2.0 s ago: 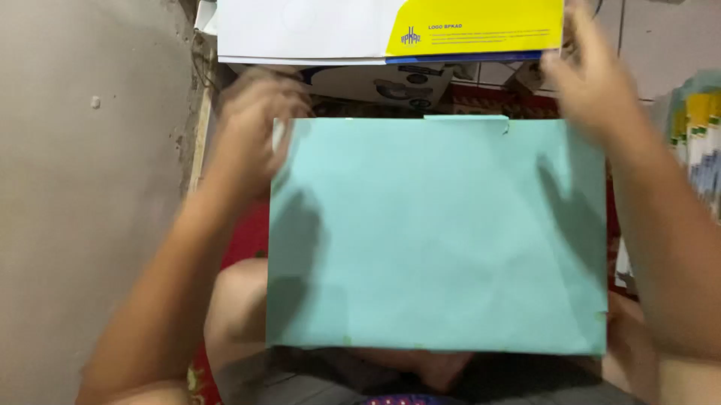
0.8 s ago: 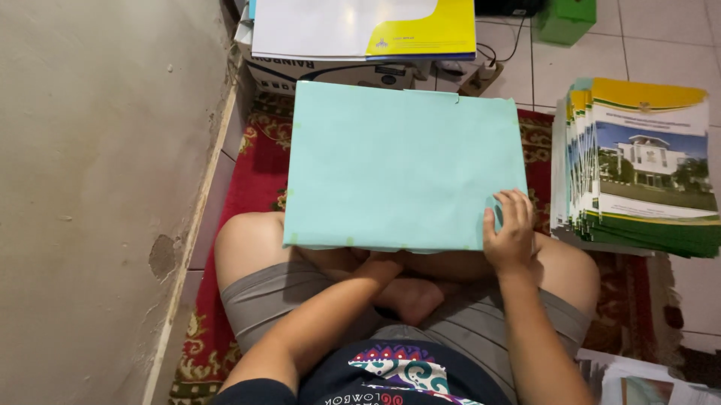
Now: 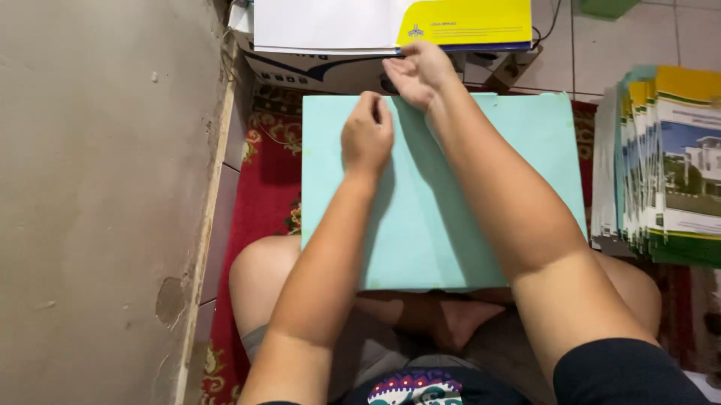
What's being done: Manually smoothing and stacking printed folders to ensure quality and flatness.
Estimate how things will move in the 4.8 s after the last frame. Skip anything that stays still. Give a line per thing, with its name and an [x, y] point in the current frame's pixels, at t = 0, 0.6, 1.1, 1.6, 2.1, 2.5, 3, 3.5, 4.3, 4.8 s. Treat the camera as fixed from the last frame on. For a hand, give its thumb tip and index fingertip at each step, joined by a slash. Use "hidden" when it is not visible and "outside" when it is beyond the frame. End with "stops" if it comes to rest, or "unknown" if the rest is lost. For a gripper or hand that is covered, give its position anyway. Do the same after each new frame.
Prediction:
yellow and green folder with building photo: [696, 160] [696, 160] [696, 160] [696, 160] [696, 160] [696, 160] [707, 167] [688, 156] [498, 174] [504, 176]
left hand: [382, 102]/[383, 108] [397, 113]/[395, 112] [421, 120]/[418, 125] [571, 179]/[574, 170] [564, 178]/[566, 175] [563, 177]/[565, 175] [563, 174]/[565, 174] [574, 179]/[566, 178] [463, 185]/[457, 187] [465, 209]/[466, 177]
right hand: [403, 49]/[389, 56] [416, 26]/[438, 55] [624, 282]/[633, 269] [662, 272]/[667, 274] [662, 236]/[680, 240] [665, 236]/[706, 235] [675, 236]/[693, 235] [713, 271]/[698, 265] [572, 315]/[617, 309] [558, 240]/[553, 214]

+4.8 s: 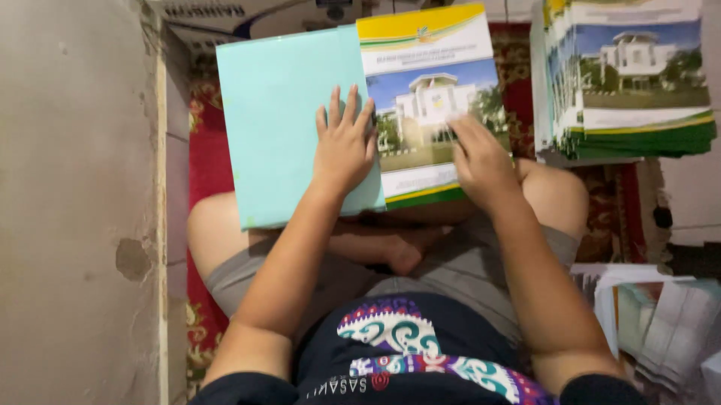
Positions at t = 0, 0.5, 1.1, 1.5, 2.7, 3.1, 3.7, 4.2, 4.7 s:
left hand: [375, 133]/[372, 103] [374, 133]/[373, 101] [373, 137]/[372, 104] [424, 94]/[424, 59] [391, 71]/[386, 41] [394, 63]/[387, 34] [409, 90]/[398, 57] [401, 83]/[385, 45] [401, 83]/[385, 47]
right hand: [458, 146]/[448, 121] [395, 280]/[399, 279] [471, 125]/[496, 100] [474, 126]/[503, 97] [424, 148]/[438, 109] [446, 147]/[444, 114] [445, 153]/[445, 119] [499, 39]/[528, 14] [548, 71]/[557, 67]

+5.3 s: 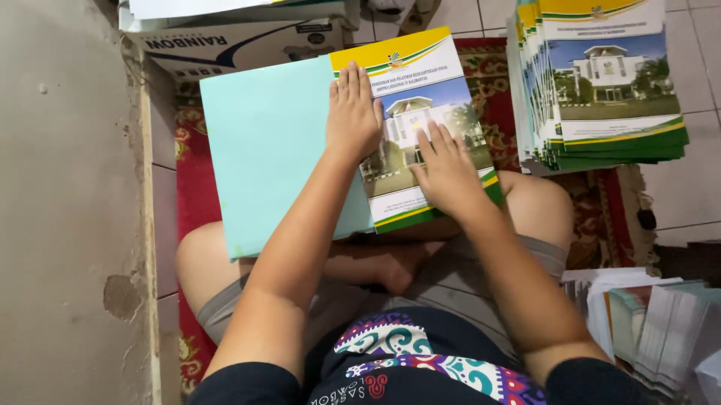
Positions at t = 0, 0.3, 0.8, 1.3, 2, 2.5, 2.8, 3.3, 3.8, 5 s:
yellow and green folder with building photo: [413, 128] [413, 128] [413, 124] [415, 126] [411, 128] [413, 131] [408, 128] [411, 127] [411, 128] [331, 151]
left hand: [379, 102]/[362, 69] [329, 62]/[319, 32] [400, 220]/[391, 180] [384, 113]/[366, 81] [402, 138]/[375, 104] [382, 196]/[374, 163] [403, 203]/[393, 168] [403, 206]/[390, 167] [403, 207]/[391, 170] [216, 215]/[184, 186]
right hand: [411, 165]/[419, 128] [412, 151]/[423, 117] [411, 149]/[422, 120] [413, 150]/[425, 118] [472, 178]/[489, 167] [474, 174]/[507, 145] [576, 168]/[509, 132] [476, 172]/[474, 159] [477, 170]/[488, 143] [354, 188]/[350, 159]

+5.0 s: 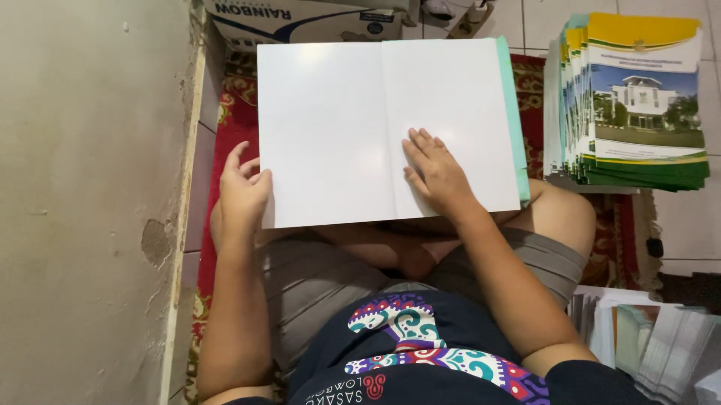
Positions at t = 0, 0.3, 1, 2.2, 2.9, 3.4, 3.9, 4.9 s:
left hand: [268, 175]/[242, 142] [367, 123]/[358, 95] [369, 107]/[363, 75] [352, 98]/[339, 66] [349, 97]/[333, 69] [353, 101]/[336, 74] [357, 103]/[342, 72] [382, 125]/[377, 93]
right hand: [403, 169]/[403, 142] [403, 173]/[405, 143] [375, 97]/[376, 65] [390, 115]/[390, 82] [469, 72]/[489, 45] [379, 131]/[383, 95] [461, 134]/[481, 106] [393, 175]/[405, 138]

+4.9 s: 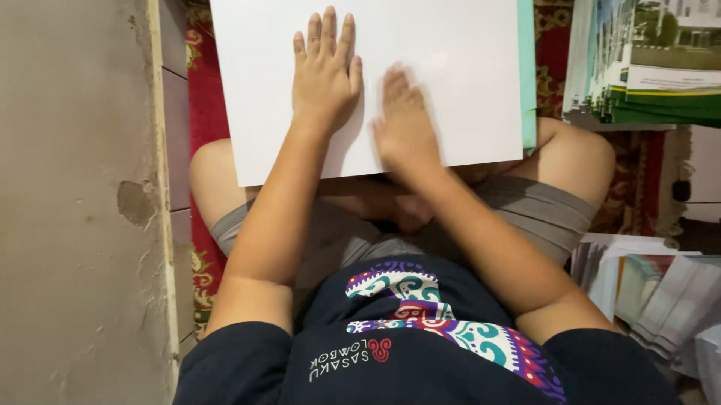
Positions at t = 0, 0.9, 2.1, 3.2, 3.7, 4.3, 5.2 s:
yellow and green folder with building photo: [679, 28] [679, 28] [679, 28] [679, 28] [718, 3] outside [404, 46]
left hand: [359, 59]/[349, 16] [354, 55]/[345, 13] [260, 64]/[219, 41] [417, 36]/[422, 15] [423, 41]/[424, 19] [413, 50]/[419, 41] [353, 48]/outside
right hand: [374, 121]/[386, 74] [382, 112]/[391, 59] [526, 129]/[558, 98] [612, 116]/[620, 117] [661, 79]/[660, 85] outside [440, 80]/[456, 33]

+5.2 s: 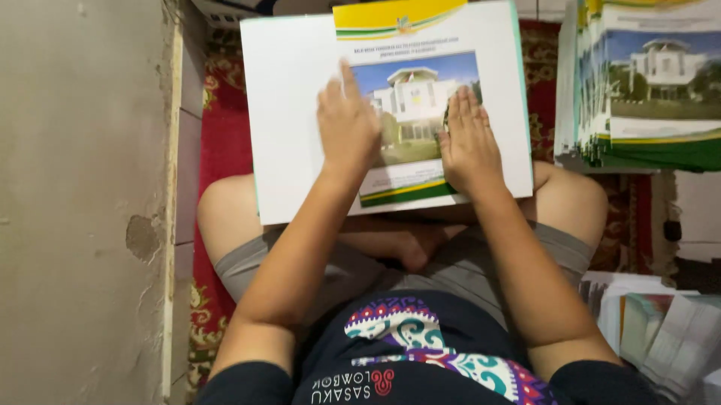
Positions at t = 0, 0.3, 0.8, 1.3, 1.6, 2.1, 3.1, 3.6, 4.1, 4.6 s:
left hand: [363, 104]/[343, 60] [420, 91]/[419, 54] [406, 109]/[404, 78] [387, 98]/[379, 60] [387, 93]/[378, 57] [386, 94]/[377, 56] [377, 60]/[354, 27] [375, 61]/[353, 28] [376, 59]/[354, 25] [376, 82]/[356, 43]
right hand: [442, 133]/[455, 94] [443, 131]/[455, 93] [441, 133]/[453, 95] [376, 215]/[372, 178] [455, 147]/[477, 109] unknown

